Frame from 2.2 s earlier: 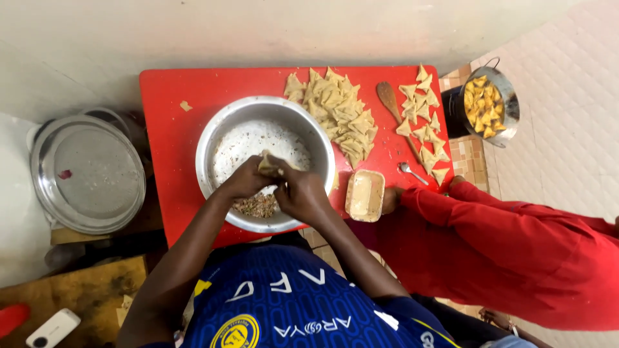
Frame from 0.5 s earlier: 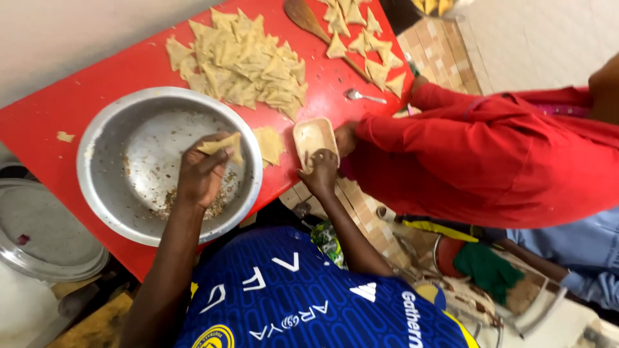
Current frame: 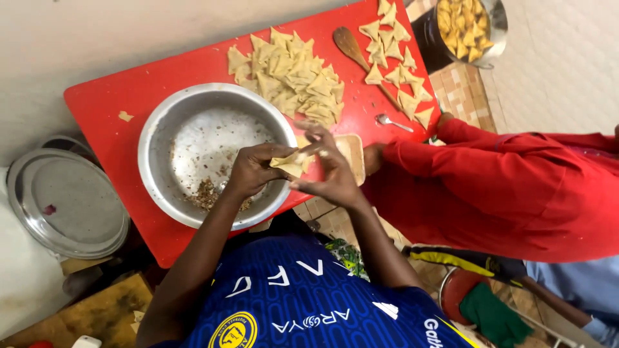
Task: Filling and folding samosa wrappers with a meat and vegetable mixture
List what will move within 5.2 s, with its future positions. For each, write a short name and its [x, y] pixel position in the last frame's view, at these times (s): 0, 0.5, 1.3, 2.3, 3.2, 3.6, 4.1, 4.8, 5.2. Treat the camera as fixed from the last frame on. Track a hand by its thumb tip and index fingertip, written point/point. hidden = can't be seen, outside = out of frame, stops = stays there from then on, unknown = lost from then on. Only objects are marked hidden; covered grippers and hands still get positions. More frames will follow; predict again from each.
pale dough samosa wrapper: [291, 162] [271, 145] [301, 75] hidden hidden hidden hidden hidden hidden
pale dough samosa wrapper: hidden hidden [298, 150] [304, 150] [258, 153] [213, 165] [163, 174] [158, 178] [164, 181]
small metal spoon: [222, 184] [222, 184] [222, 184] [222, 184] [233, 153] [237, 143] [232, 172] [222, 137] [248, 180]
left hand: [293, 179]/[291, 151] [265, 134]/[260, 123] [316, 96]/[321, 82] [286, 158]/[285, 144] [254, 169]/[243, 144] [232, 196]/[209, 140] [179, 197]/[140, 160] [173, 196]/[132, 169] [180, 196]/[138, 166]
right hand: [286, 186]/[297, 156] [270, 172]/[294, 154] [307, 169]/[306, 155] [315, 124]/[312, 119] [262, 142]/[267, 125] [230, 144]/[234, 140] [251, 178]/[251, 169] [242, 150]/[245, 140] [259, 177]/[258, 174]

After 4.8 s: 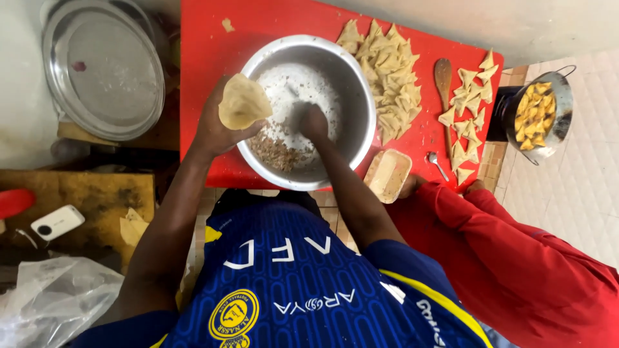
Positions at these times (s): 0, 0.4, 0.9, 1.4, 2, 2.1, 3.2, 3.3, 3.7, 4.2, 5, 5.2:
pale dough samosa wrapper: [244, 102] [245, 109] [285, 110] [291, 126] [316, 116] [316, 120] [352, 150] [341, 143] [349, 133] [354, 159] [385, 156] [400, 104]
small metal spoon: [294, 95] [292, 146] [331, 114] hidden hidden hidden hidden hidden hidden hidden hidden hidden
left hand: [252, 128]/[230, 81] [256, 131]/[233, 82] [293, 134]/[288, 87] [298, 151]/[299, 98] [328, 148]/[322, 126] [326, 150]/[325, 124] [352, 148]/[353, 140] [341, 143]/[342, 134] [347, 139]/[350, 125] [351, 166]/[360, 146] [386, 161]/[383, 154] [398, 108]/[399, 105]
right hand: [303, 116]/[308, 109] [302, 148]/[300, 145] [337, 131]/[335, 129] [304, 137]/[303, 134] [341, 144]/[338, 145] [337, 150]/[338, 123] [362, 161]/[374, 154] [367, 174]/[373, 168] [353, 186]/[367, 178] [395, 175]/[412, 170] [385, 168]/[401, 163] [393, 175]/[404, 172]

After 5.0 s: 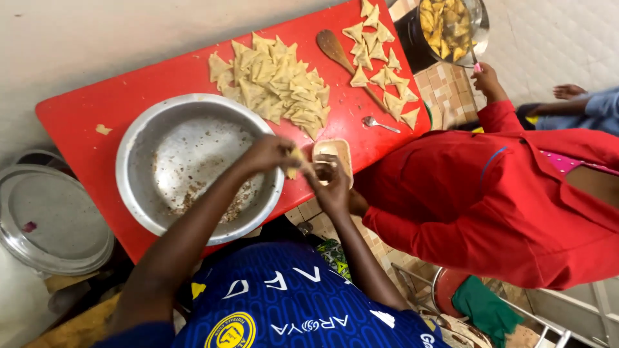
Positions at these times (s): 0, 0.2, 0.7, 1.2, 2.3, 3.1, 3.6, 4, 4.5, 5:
pale dough samosa wrapper: [299, 160] [297, 100] [256, 96] hidden hidden hidden hidden hidden hidden hidden
pale dough samosa wrapper: [290, 159] [290, 159] [284, 154] [268, 125] [168, 201] [124, 197] [166, 189] [170, 201] [138, 204] [145, 197]
small metal spoon: hidden hidden [233, 180] hidden hidden [228, 194] [212, 166] [223, 179] [236, 181] [240, 181]
left hand: [301, 165]/[296, 160] [297, 104]/[296, 101] [269, 101]/[264, 84] [261, 160]/[258, 136] [213, 229]/[173, 165] [162, 206]/[127, 180] [204, 199]/[180, 164] [201, 205]/[190, 179] [185, 212]/[163, 181] [210, 196]/[196, 177]
right hand: [306, 171]/[317, 158] [324, 169]/[333, 160] [286, 170]/[283, 163] [285, 138]/[285, 130] [222, 173]/[221, 161] [229, 193]/[232, 194] [211, 181]/[208, 176] [216, 187]/[214, 183] [215, 185]/[219, 180] [189, 197]/[176, 194]

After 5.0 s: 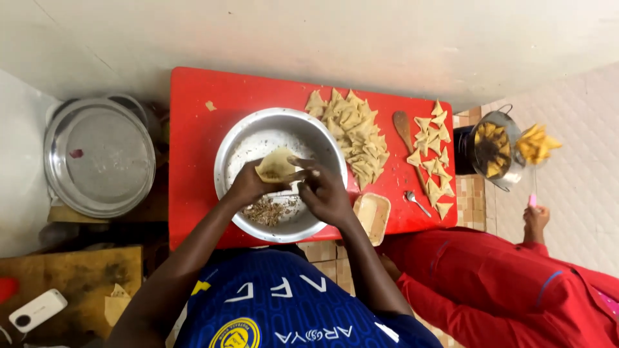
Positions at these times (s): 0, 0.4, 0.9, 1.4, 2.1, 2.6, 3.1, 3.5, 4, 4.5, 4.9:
pale dough samosa wrapper: [277, 166] [280, 174] [296, 186] [321, 187] [316, 186] [333, 182] [357, 196] [348, 125] hidden hidden hidden
pale dough samosa wrapper: hidden hidden hidden [344, 191] [344, 191] [344, 191] [344, 191] [344, 191] [344, 189] [359, 168] [328, 183]
left hand: [291, 192]/[284, 172] [294, 190]/[297, 181] [310, 203]/[320, 181] [321, 190]/[321, 179] [317, 197]/[323, 179] [333, 190]/[331, 177] [359, 198]/[356, 191] [357, 137]/[351, 126] [350, 153]/[349, 141] [349, 187]/[354, 167] [320, 188]/[315, 172]
right hand: [298, 182]/[292, 176] [293, 187]/[285, 171] [306, 194]/[308, 183] [356, 225]/[363, 215] [350, 219]/[367, 218] [329, 205]/[345, 193] [360, 208]/[375, 200] [339, 211]/[336, 205] [349, 187]/[351, 183] [379, 177]/[383, 168] [326, 188]/[341, 172]

